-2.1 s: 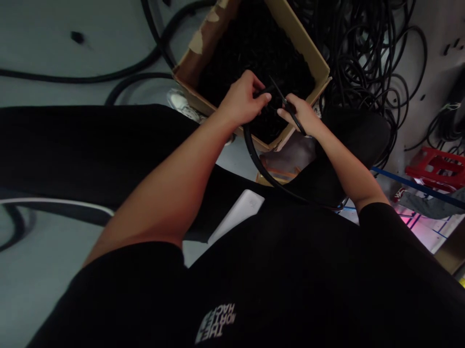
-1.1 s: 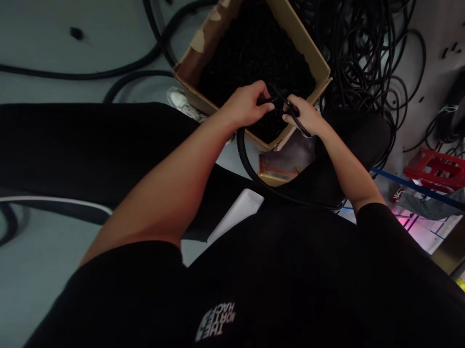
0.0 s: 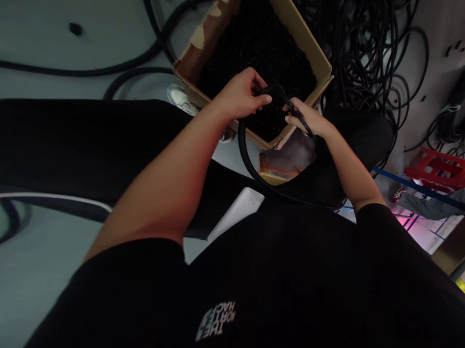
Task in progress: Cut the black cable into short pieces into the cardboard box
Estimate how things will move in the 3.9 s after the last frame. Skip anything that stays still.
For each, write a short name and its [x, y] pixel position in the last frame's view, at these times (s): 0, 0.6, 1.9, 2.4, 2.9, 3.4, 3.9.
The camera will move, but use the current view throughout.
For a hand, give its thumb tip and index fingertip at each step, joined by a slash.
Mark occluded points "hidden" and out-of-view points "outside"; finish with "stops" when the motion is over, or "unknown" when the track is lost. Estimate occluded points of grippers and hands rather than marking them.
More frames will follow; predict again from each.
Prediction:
left hand: [285, 101]/[269, 90] [291, 104]/[274, 95] [287, 100]/[276, 99] [280, 105]/[273, 102] [280, 101]/[272, 95] [292, 101]/[281, 97] [286, 94]/[274, 97]

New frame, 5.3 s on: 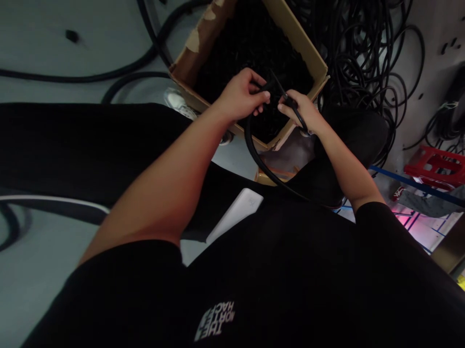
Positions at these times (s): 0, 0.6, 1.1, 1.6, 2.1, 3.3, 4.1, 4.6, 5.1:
long black cable: [251, 146] [241, 147] [241, 152] [242, 150] [239, 147] [246, 149] stops
left hand: [276, 97]/[265, 85] [261, 86]/[266, 89] [264, 102]/[265, 94] [263, 96]/[265, 87] [257, 84]/[264, 85] [263, 95]/[270, 90] [260, 87]/[266, 91] [273, 99]/[259, 85] [274, 95]/[265, 91]
right hand: [273, 99]/[282, 113] [275, 107]/[280, 104] [267, 108]/[278, 106] [274, 111]/[280, 107] [276, 109]/[283, 106] [267, 107]/[279, 101] [272, 110]/[281, 106] [266, 110]/[276, 111] [272, 113]/[278, 107]

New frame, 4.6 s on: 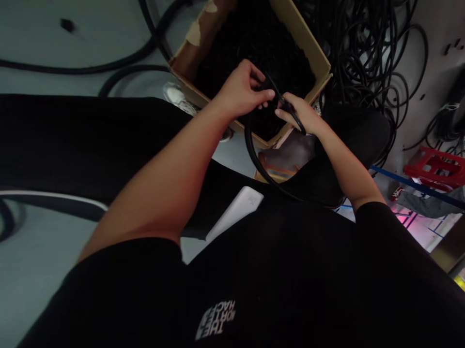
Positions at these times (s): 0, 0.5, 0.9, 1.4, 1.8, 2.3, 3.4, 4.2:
black-handled scissors: [284, 102] [288, 99] [289, 100] [288, 98] [284, 104] [288, 98] [287, 100] [264, 141]
long black cable: [250, 144] [246, 144] [246, 143] [243, 143] [248, 143] [254, 144] [248, 149] [243, 100]
left hand: [275, 96]/[261, 81] [276, 93]/[267, 88] [271, 88]/[262, 84] [279, 82]/[265, 87] [274, 98]/[266, 82] [280, 90]/[263, 83] [278, 97]/[273, 96] [243, 93]/[233, 83]
right hand: [268, 107]/[277, 109] [273, 111]/[279, 105] [277, 110]/[282, 107] [269, 102]/[287, 105] [269, 115]/[274, 108] [269, 104]/[281, 104] [267, 109]/[275, 102] [251, 150]/[257, 141]

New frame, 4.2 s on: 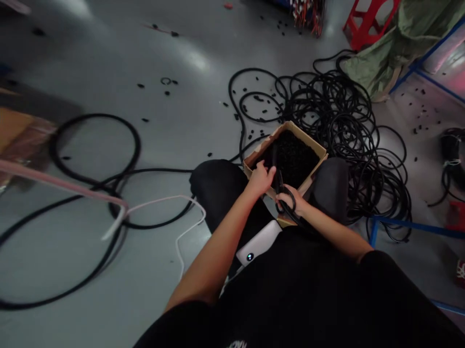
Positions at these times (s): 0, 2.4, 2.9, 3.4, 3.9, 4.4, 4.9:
black-handled scissors: [283, 190] hidden [295, 179] [314, 164] [301, 166] stops
long black cable: [273, 169] [281, 179] [290, 152] [267, 125] [251, 130] [280, 158] [256, 198]
left hand: [274, 166]/[270, 162] [277, 176]/[276, 175] [294, 142]/[292, 156] [271, 133]/[271, 137] [251, 137]/[249, 135] [281, 161]/[281, 157] [284, 163]/[285, 163]

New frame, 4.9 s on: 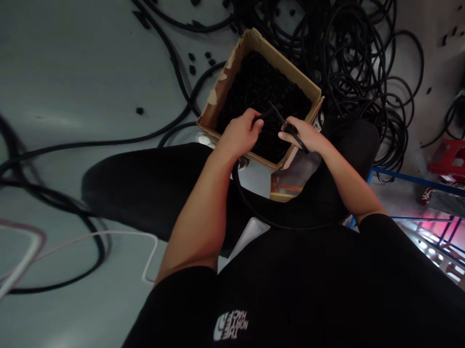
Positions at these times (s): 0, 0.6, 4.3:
black-handled scissors: [287, 126] [285, 128] [275, 120]

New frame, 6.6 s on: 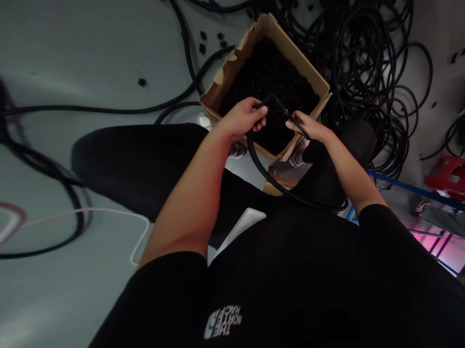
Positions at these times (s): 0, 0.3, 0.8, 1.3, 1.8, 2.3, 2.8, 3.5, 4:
black-handled scissors: [289, 115] [285, 120] [283, 114] [280, 110] [279, 110] [279, 112] [286, 115] [282, 112] [284, 115]
long black cable: [254, 158] [254, 160] [259, 160] [254, 164] [248, 163] [223, 161] [252, 152] [259, 154] [260, 162]
left hand: [272, 106]/[265, 109] [276, 107]/[267, 107] [274, 102]/[267, 102] [265, 88]/[266, 101] [269, 93]/[263, 107] [261, 102]/[256, 117] [267, 103]/[267, 108] [274, 100]/[271, 101] [279, 101]/[276, 100]
right hand: [277, 122]/[293, 123] [270, 126]/[287, 126] [265, 120]/[287, 119] [265, 119]/[278, 113] [274, 122]/[286, 115] [272, 129]/[284, 116] [271, 130]/[286, 124] [262, 119]/[284, 124] [275, 121]/[286, 121]

